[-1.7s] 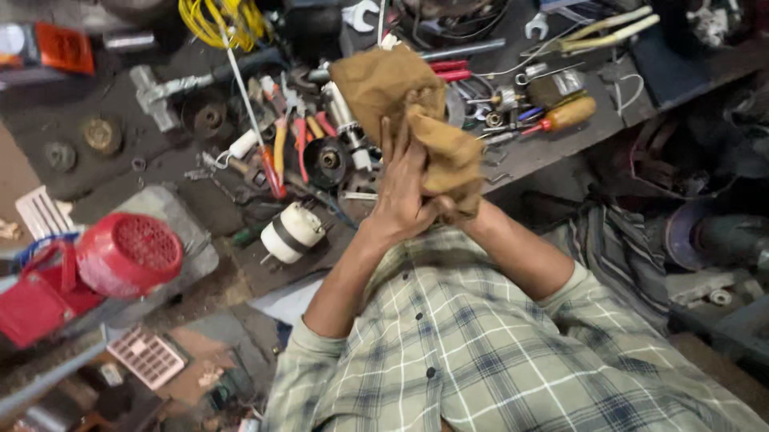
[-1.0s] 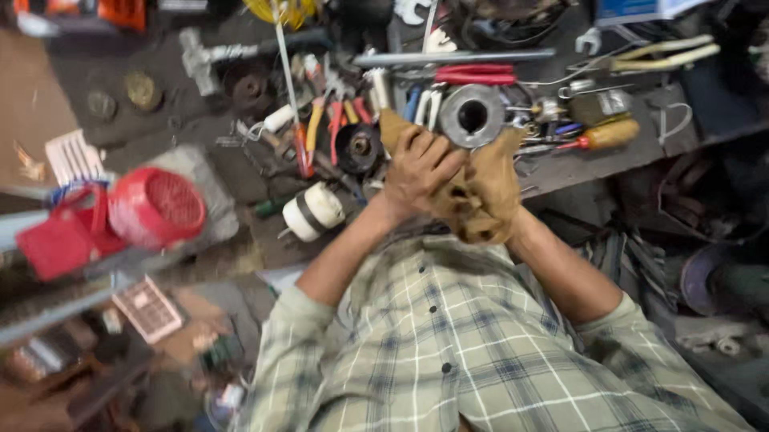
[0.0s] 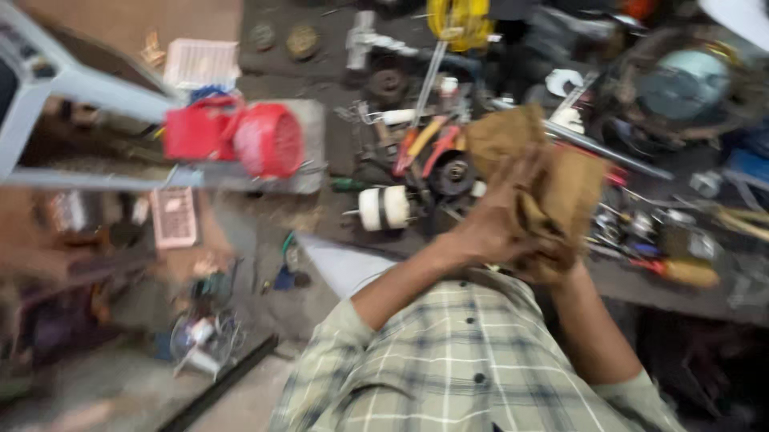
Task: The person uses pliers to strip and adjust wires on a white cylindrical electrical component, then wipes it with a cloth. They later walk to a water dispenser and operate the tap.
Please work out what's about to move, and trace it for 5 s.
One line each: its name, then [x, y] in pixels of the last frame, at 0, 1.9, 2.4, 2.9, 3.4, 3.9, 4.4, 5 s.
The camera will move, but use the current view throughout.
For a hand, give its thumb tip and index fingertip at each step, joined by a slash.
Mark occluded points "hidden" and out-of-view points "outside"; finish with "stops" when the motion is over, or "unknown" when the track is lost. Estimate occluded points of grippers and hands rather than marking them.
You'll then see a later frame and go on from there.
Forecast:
brown cloth rag: [543, 186] [422, 191] [443, 197] [444, 202] [445, 202] [446, 201] [452, 199] [497, 180]
left hand: [552, 245]/[547, 161] [404, 195]/[408, 194] [424, 202]/[426, 195] [429, 208]/[428, 197] [428, 208]/[428, 202] [430, 208]/[428, 197] [435, 207]/[437, 198] [534, 277]/[523, 197]
right hand: [511, 228]/[535, 167] outside unknown

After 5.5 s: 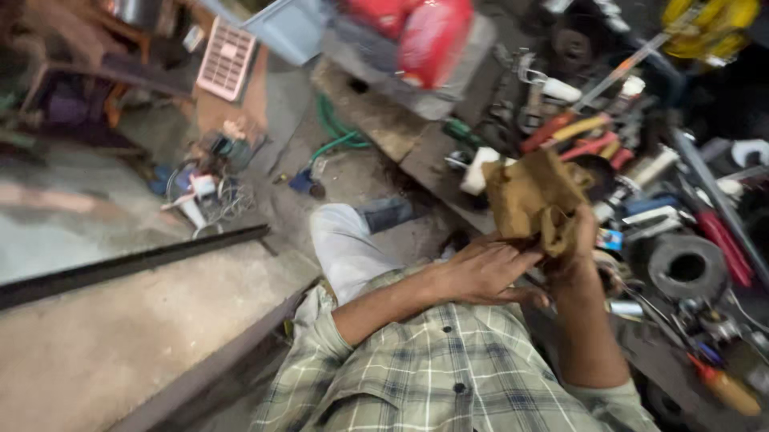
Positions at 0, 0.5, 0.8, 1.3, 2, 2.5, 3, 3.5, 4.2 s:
left hand: [537, 301]/[542, 253] [315, 210]/[319, 193] [258, 175]/[265, 164] [244, 74]/[254, 70] outside outside outside outside outside

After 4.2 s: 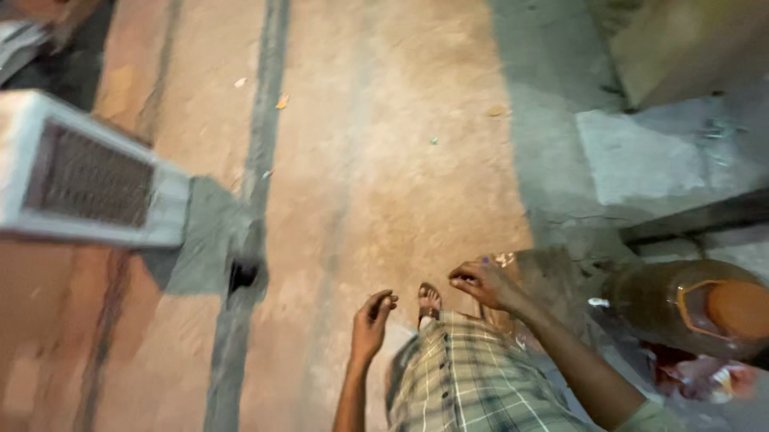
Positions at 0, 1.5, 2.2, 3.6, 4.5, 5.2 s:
left hand: [389, 302]/[392, 294] outside outside outside outside outside
right hand: [455, 289]/[454, 283] outside outside outside outside outside

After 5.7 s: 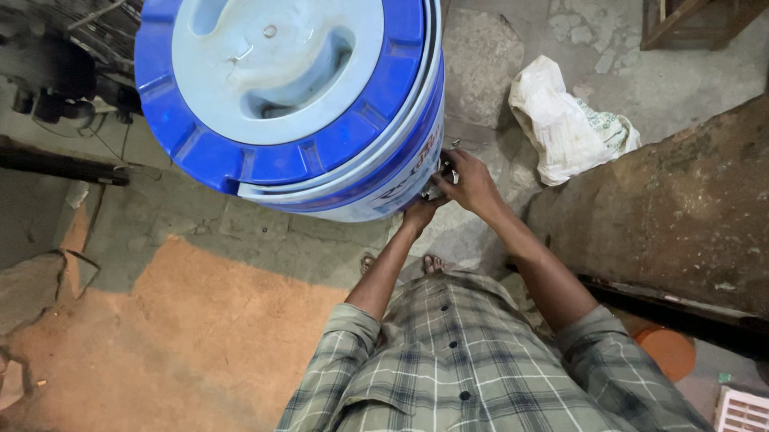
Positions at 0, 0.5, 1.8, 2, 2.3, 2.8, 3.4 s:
steel drinking cup: [434, 187] [433, 188] [434, 184] [435, 182] [432, 184] [436, 183] [403, 268]
left hand: [457, 192]/[440, 171] [457, 189]/[441, 171] [458, 192]/[445, 168] [457, 190]/[445, 171] [456, 188]/[444, 167] [459, 193]/[443, 175] [423, 286]/[388, 252]
right hand: [433, 177]/[438, 152] [435, 176]/[441, 144] [440, 150]/[442, 157] [447, 157]/[447, 144] [448, 168]/[452, 148] [441, 161]/[450, 139] [431, 143]/[442, 149]

